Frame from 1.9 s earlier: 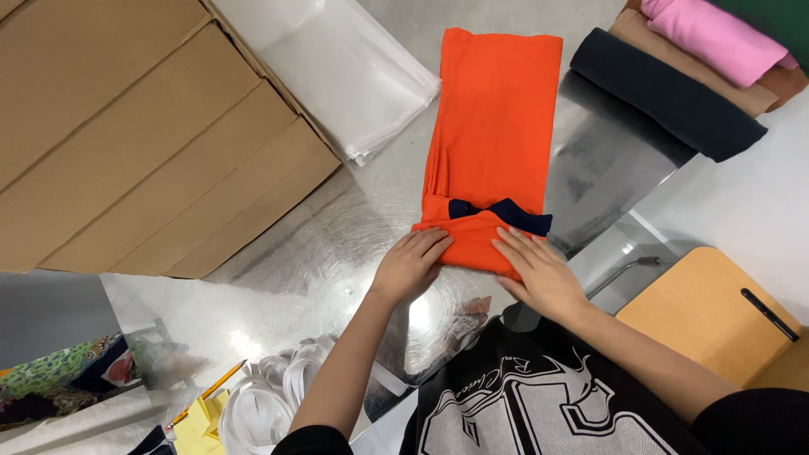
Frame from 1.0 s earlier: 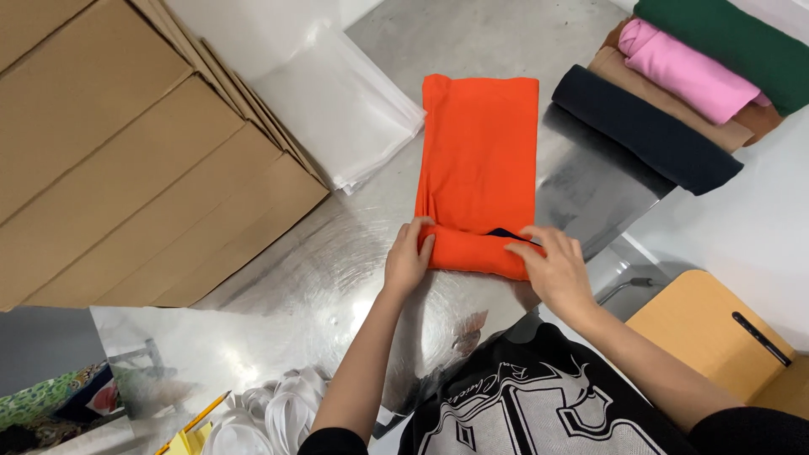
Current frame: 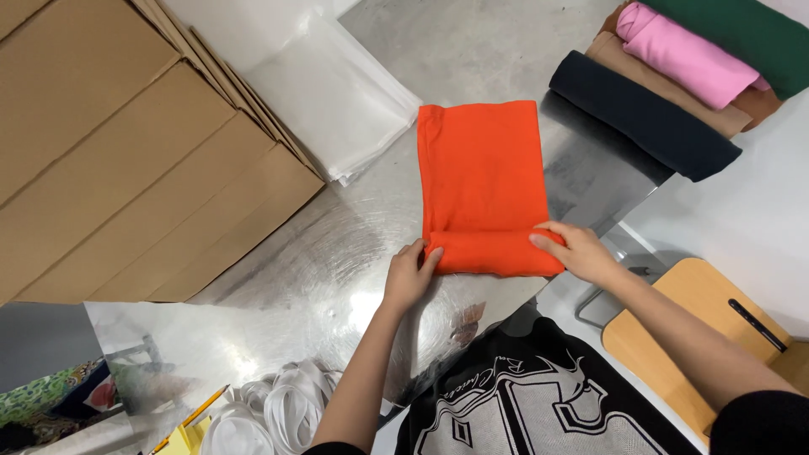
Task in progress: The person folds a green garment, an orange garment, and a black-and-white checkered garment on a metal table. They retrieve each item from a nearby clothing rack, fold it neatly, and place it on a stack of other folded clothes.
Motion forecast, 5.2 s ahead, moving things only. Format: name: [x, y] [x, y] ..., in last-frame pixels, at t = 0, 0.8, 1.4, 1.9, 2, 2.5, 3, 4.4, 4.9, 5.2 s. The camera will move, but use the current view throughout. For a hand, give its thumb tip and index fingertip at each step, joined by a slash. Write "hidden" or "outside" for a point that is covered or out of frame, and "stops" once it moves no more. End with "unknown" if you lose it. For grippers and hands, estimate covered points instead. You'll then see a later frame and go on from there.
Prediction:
orange shirt: [485, 192] [485, 201] [487, 207] [493, 210] [500, 214] [508, 209] [507, 205] [505, 215] [550, 192] [614, 135]
left hand: [443, 250]/[432, 252] [460, 289]/[447, 242] [456, 241]/[436, 242] [479, 266]/[444, 231] [476, 275]/[453, 232] [477, 228]/[453, 224] [483, 228]/[467, 200] [510, 201]/[490, 213] [561, 171]/[521, 170] [602, 78]/[557, 96]
right hand: [531, 237]/[531, 232] [521, 276]/[510, 241] [512, 254]/[503, 228] [512, 271]/[507, 232] [516, 267]/[515, 233] [516, 244]/[515, 221] [511, 248]/[517, 215] [502, 190]/[521, 196] [562, 215]/[571, 168] [651, 160]/[646, 120]

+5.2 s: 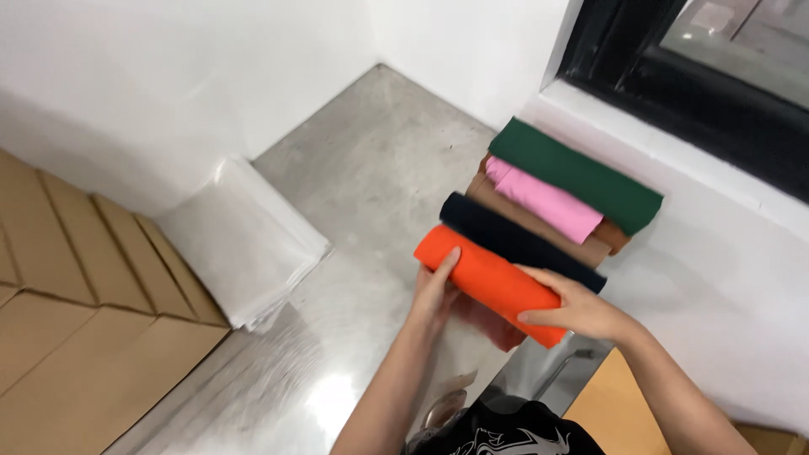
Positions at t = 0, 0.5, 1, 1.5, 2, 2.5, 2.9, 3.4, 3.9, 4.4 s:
orange shirt: [490, 283] [513, 218] [533, 219] [500, 211] stops
left hand: [462, 243]/[440, 243] [494, 189]/[461, 198] [395, 286]/[372, 280] [365, 438]/[333, 442] outside outside unknown
right hand: [514, 321]/[512, 272] [550, 227]/[548, 200] [472, 246]/[462, 211] [397, 376]/[373, 353] outside outside unknown

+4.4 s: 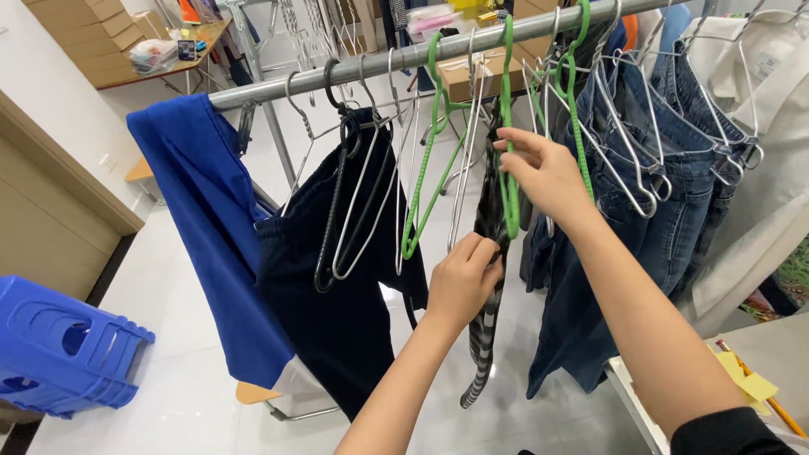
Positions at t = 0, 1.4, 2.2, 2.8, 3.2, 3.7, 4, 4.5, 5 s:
black-and-white checkered pants: [488, 253] [554, 394] outside outside outside outside outside outside outside
left hand: [493, 256]/[494, 255] [597, 308]/[606, 317] outside outside outside outside outside outside outside
right hand: [503, 161]/[498, 131] [590, 332]/[589, 285] outside unknown

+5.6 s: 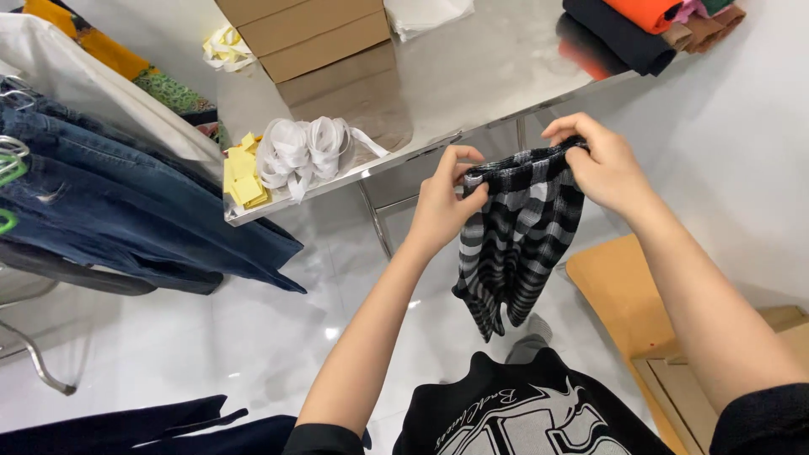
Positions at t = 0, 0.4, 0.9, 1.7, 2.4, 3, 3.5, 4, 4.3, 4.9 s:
black-and-white checkered pants: [516, 234] [510, 235] [483, 217] [543, 200] [508, 207] [550, 157] [551, 62] outside outside [507, 27]
left hand: [483, 187]/[477, 159] [500, 171]/[497, 142] [409, 233]/[408, 236] [468, 243]/[465, 233] [428, 254]/[428, 251] [454, 206]/[451, 202] [466, 126]/[465, 127] [457, 65]/[457, 66] [461, 39]/[461, 47] [460, 50]/[462, 54]
right hand: [575, 155]/[546, 132] [519, 169]/[518, 143] [481, 150]/[484, 137] [566, 104]/[575, 93] [548, 114]/[565, 94] [592, 42]/[613, 21] outside outside outside outside

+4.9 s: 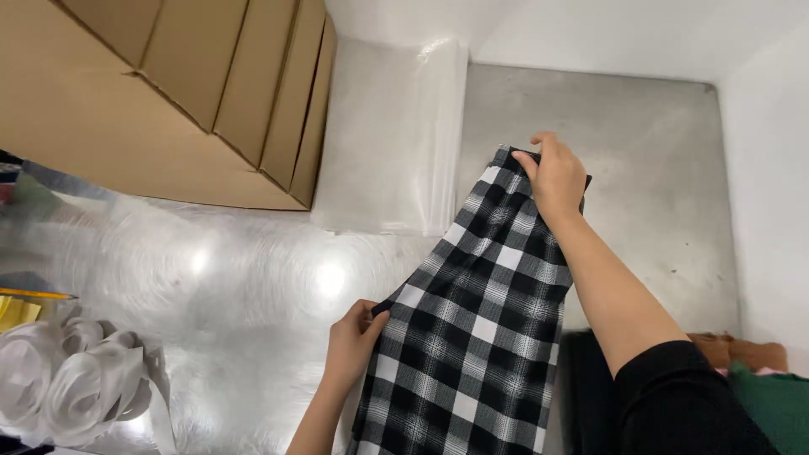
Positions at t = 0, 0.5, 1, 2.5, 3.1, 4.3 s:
black-and-white checkered pants: [478, 316] [481, 321] [490, 333] [483, 379] [470, 408] [456, 433]
left hand: [385, 313]/[385, 319] [395, 333]/[381, 330] [441, 344]/[427, 338] [449, 378]/[434, 331] [442, 383]/[437, 325] [425, 348]/[390, 309]
right hand: [515, 150]/[536, 142] [514, 181]/[527, 168] [536, 196]/[540, 180] [504, 266]/[508, 238] [499, 334]/[484, 318] [504, 372]/[496, 365]

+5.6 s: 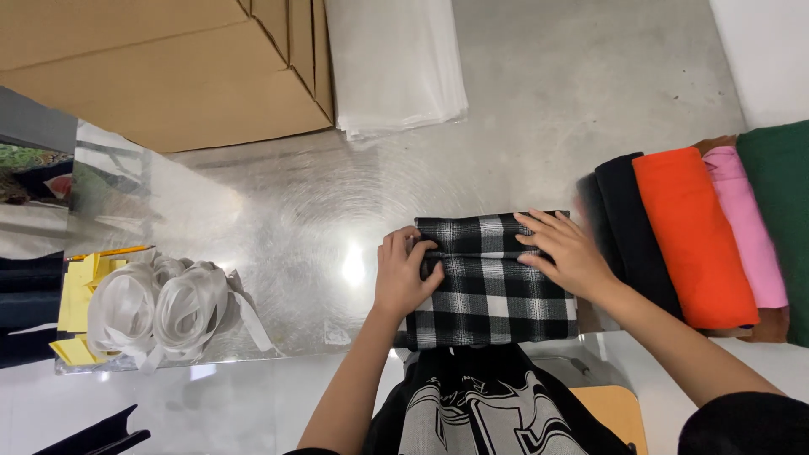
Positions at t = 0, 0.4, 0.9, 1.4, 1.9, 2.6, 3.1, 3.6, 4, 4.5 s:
black-and-white checkered pants: [493, 281] [491, 283] [495, 272] [495, 275] [490, 262] [477, 257] [476, 265] [476, 264] [476, 273] [477, 276]
left hand: [436, 263]/[432, 249] [439, 252]/[432, 200] [431, 244]/[439, 213] [439, 240]/[438, 209] [439, 220]/[438, 213] [414, 181]/[421, 175] [430, 226]/[429, 215] [419, 213]/[424, 177] [432, 230]/[431, 218] [430, 239]/[429, 222]
right hand: [518, 258]/[519, 240] [518, 248]/[514, 214] [522, 231]/[502, 201] [513, 233]/[508, 202] [508, 219]/[497, 190] [491, 193]/[484, 166] [493, 218]/[482, 197] [487, 211]/[479, 176] [503, 235]/[482, 198] [479, 234]/[477, 204]

